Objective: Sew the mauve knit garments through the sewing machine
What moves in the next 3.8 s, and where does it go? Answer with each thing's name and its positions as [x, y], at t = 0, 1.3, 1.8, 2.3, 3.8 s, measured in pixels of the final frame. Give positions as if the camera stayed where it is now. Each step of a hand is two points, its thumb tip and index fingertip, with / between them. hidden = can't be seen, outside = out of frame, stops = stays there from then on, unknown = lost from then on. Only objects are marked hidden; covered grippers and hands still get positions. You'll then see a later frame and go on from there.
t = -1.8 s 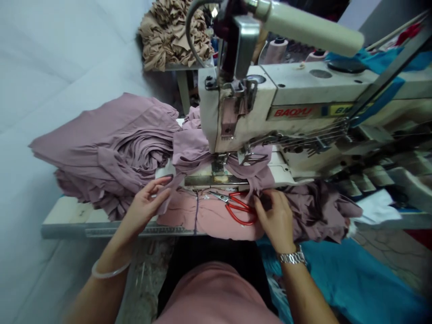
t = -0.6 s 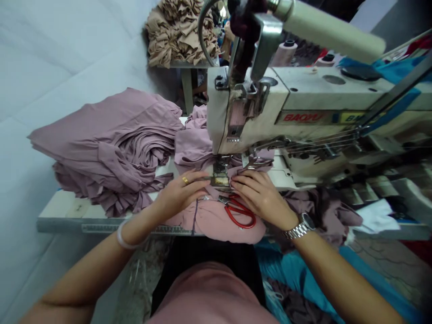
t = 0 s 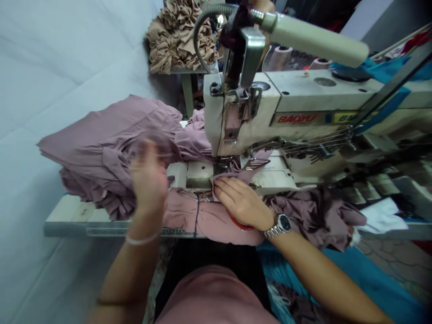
mauve knit garment piece: [199, 153] [211, 170] [211, 171] [211, 168] [209, 161]
left hand: [155, 151]/[169, 142] [210, 192]/[219, 179] [213, 192]/[219, 179] [213, 190]/[220, 177] [209, 181]/[218, 175]
right hand: [225, 196]/[217, 189] [231, 193]/[224, 178] [226, 194]/[223, 179] [225, 193]/[222, 179] [228, 180]/[222, 173]

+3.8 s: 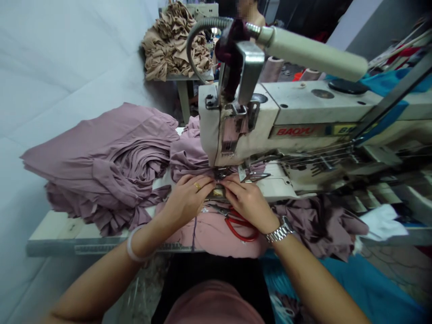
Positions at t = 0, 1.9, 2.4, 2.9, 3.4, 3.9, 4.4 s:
mauve knit garment piece: [206, 171] [192, 170] [192, 170] [192, 170] hidden hidden hidden
mauve knit garment piece: [100, 141] hidden [185, 161] [195, 166] [206, 179] [206, 177] [206, 175]

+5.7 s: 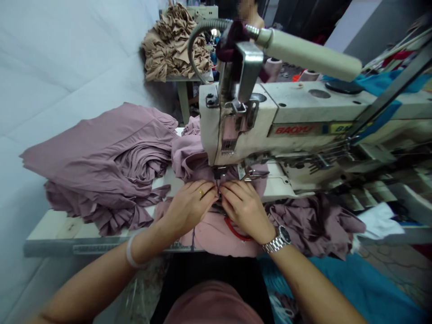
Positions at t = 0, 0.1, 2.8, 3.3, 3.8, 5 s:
mauve knit garment piece: [100, 141] [100, 141] [178, 153] [191, 162] [189, 158] [203, 176]
left hand: [215, 197]/[216, 191] [215, 197]/[216, 190] [175, 158]/[176, 157] [155, 148]/[160, 144] [143, 141]/[142, 149] [210, 202]/[218, 189]

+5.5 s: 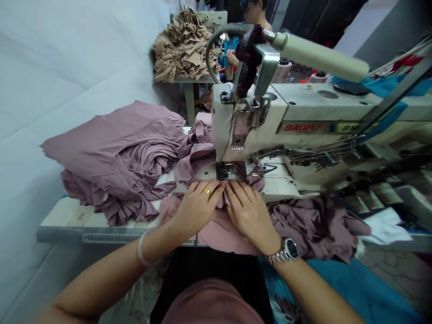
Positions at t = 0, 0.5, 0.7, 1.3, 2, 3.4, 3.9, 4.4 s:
mauve knit garment piece: [211, 171] [211, 171] [211, 168] [211, 168] [206, 164] [197, 162] stops
mauve knit garment piece: [111, 137] [111, 137] [111, 137] [111, 137] [111, 137] [118, 133] [147, 123] [197, 153]
left hand: [215, 198]/[223, 186] [215, 197]/[223, 185] [216, 194]/[223, 181] [220, 195]/[222, 188] [221, 195]/[221, 182] [179, 141]/[182, 138] [197, 117]/[199, 116] [152, 152]/[157, 146]
right hand: [229, 203]/[226, 186] [230, 202]/[225, 186] [228, 198]/[225, 182] [229, 195]/[224, 189] [230, 184]/[225, 180] unknown

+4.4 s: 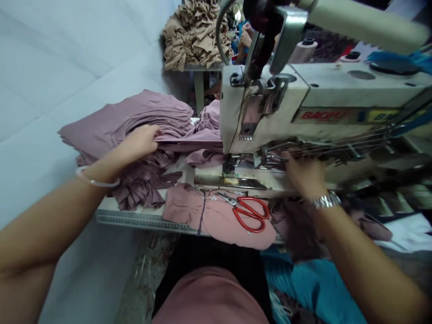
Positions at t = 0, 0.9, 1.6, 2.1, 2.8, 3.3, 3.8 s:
mauve knit garment piece: [203, 144] [215, 162] [215, 162] [217, 161] [219, 156] [220, 157] [215, 154]
left hand: [159, 142]/[163, 136] [211, 183]/[223, 178] [220, 188]/[227, 176] [220, 188]/[228, 175] [222, 185]/[228, 173] [226, 187]/[228, 181] [227, 188]/[228, 175]
right hand: [281, 161]/[288, 159] [256, 189]/[245, 176] [236, 190]/[231, 175] [234, 192]/[231, 177] [231, 186]/[231, 171] [234, 185]/[229, 179] [237, 182]/[230, 174]

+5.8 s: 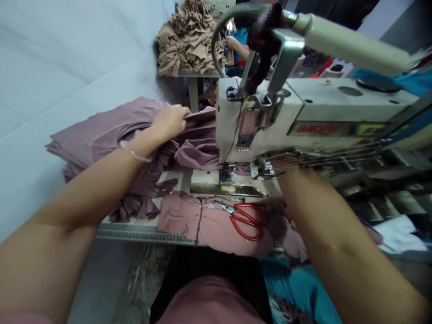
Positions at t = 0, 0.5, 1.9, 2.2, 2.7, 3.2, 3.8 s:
mauve knit garment piece: [155, 126] [206, 156] [214, 165] [214, 163] stops
left hand: [183, 121]/[190, 119] [147, 153]/[146, 153] [219, 198]/[226, 187] [219, 199]/[227, 186] [217, 195]/[227, 183] [218, 193]/[226, 184] [223, 192]/[226, 184]

